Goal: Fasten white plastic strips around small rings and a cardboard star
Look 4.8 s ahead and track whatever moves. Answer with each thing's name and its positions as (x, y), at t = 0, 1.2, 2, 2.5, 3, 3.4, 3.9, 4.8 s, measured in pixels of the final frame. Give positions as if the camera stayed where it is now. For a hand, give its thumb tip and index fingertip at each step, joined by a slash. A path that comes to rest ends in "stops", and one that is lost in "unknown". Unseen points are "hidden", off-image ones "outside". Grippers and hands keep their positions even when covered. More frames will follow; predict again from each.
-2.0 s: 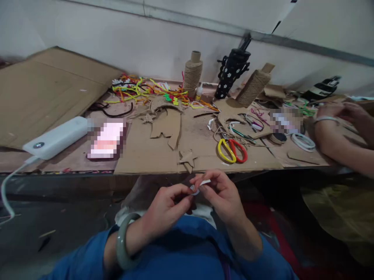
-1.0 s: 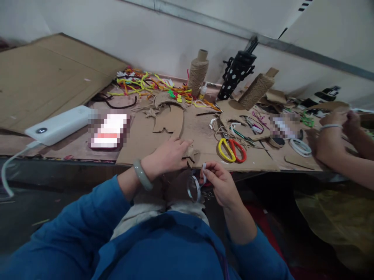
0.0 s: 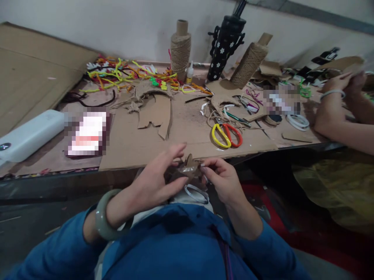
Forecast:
cardboard star: (189, 170) (181, 156) (183, 157) (183, 159) (181, 158) stops
thin white tape ring: (196, 193) (180, 185) (185, 183) (183, 183) (184, 184) (185, 184) (184, 186) (189, 183)
left hand: (186, 177)/(190, 146) (182, 161)/(183, 161) (185, 168)/(186, 163) (183, 163)/(184, 165) (176, 158)/(178, 158) (172, 155)/(173, 157) (170, 153)/(170, 158) (169, 154)/(170, 155)
right hand: (198, 168)/(201, 167) (184, 166)/(187, 163) (187, 167)/(189, 167) (187, 169)/(188, 167) (185, 172)/(188, 169) (185, 173)/(185, 171) (186, 170)/(189, 171) (188, 167)/(188, 172)

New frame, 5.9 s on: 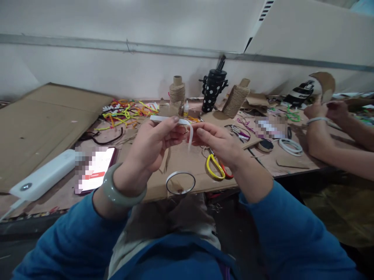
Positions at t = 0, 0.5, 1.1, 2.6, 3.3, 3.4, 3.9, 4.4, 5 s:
cardboard star: (171, 114) (166, 116) (161, 121) (132, 168) (139, 176) (139, 176) (156, 171) (154, 169) (155, 168)
thin white tape ring: (181, 183) (184, 139) (178, 148) (168, 160) (168, 157) stops
left hand: (179, 116)/(183, 123) (177, 119)/(178, 125) (171, 122)/(174, 125) (137, 174)/(142, 176) (145, 181)/(148, 188) (147, 180)/(148, 189) (152, 179)/(156, 175) (149, 173)/(152, 176) (151, 173)/(151, 176)
right hand: (193, 129)/(188, 130) (181, 123)/(182, 129) (184, 120)/(185, 128) (161, 142)/(158, 134) (160, 138)/(166, 135) (160, 137)/(161, 133) (157, 166)/(156, 169) (160, 162)/(157, 161) (162, 163)/(158, 160)

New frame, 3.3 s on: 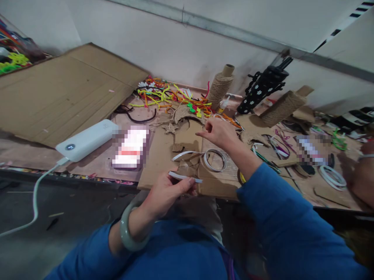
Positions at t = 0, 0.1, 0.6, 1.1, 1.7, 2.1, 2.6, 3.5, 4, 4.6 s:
cardboard star: (187, 171) (187, 171) (202, 169) (197, 166) (197, 165) (193, 168) (194, 170) stops
left hand: (198, 180)/(194, 186) (199, 179)/(194, 187) (199, 178)/(199, 173) (191, 168)/(192, 171) (191, 168)/(190, 171) (192, 172)/(194, 169) (192, 173)/(196, 172) stops
right hand: (199, 132)/(205, 130) (202, 131)/(203, 126) (203, 164)/(200, 166) (206, 160)/(202, 158) (207, 161)/(202, 157) (195, 168)/(192, 170) stops

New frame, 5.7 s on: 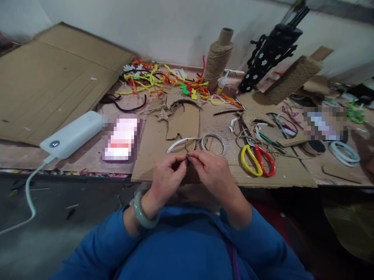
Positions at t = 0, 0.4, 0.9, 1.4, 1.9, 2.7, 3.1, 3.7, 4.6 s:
right hand: (191, 156)/(186, 157) (191, 156)/(186, 157) (190, 156)/(185, 157) (190, 156)/(185, 157) (190, 156)/(186, 157) (205, 153)/(203, 145) (192, 160)/(194, 156) (196, 156)/(196, 148) (193, 158)/(190, 160)

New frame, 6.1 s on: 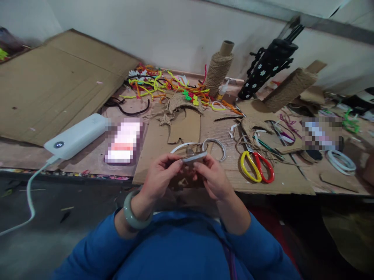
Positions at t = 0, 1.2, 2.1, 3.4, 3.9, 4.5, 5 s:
cardboard star: (189, 168) (187, 163) (194, 158) stops
left hand: (183, 161)/(182, 161) (189, 158)/(190, 153) (192, 161)/(196, 155) (190, 159)/(195, 154) stops
right hand: (190, 164)/(195, 161) (194, 160)/(194, 161) (196, 160)/(191, 160) (194, 156)/(192, 159) stops

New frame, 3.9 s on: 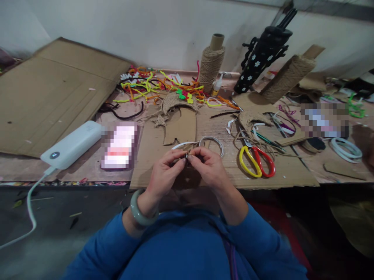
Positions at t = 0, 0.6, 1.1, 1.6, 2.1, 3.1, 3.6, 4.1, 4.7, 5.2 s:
left hand: (185, 160)/(188, 154) (185, 159)/(188, 154) (185, 159)/(188, 154) (182, 156)/(180, 151) (181, 155)/(180, 150) (177, 154)/(184, 153) (179, 155)/(187, 157) (189, 164)/(191, 166) (194, 171)/(193, 171) (186, 163)/(182, 172)
right hand: (188, 157)/(189, 158) (187, 157)/(189, 159) (187, 157)/(190, 160) (201, 165)/(202, 167) (189, 164)/(192, 160) (191, 157)/(187, 162) (198, 158)/(195, 154) (190, 162)/(189, 162) (201, 149)/(204, 151) (206, 155)/(202, 153)

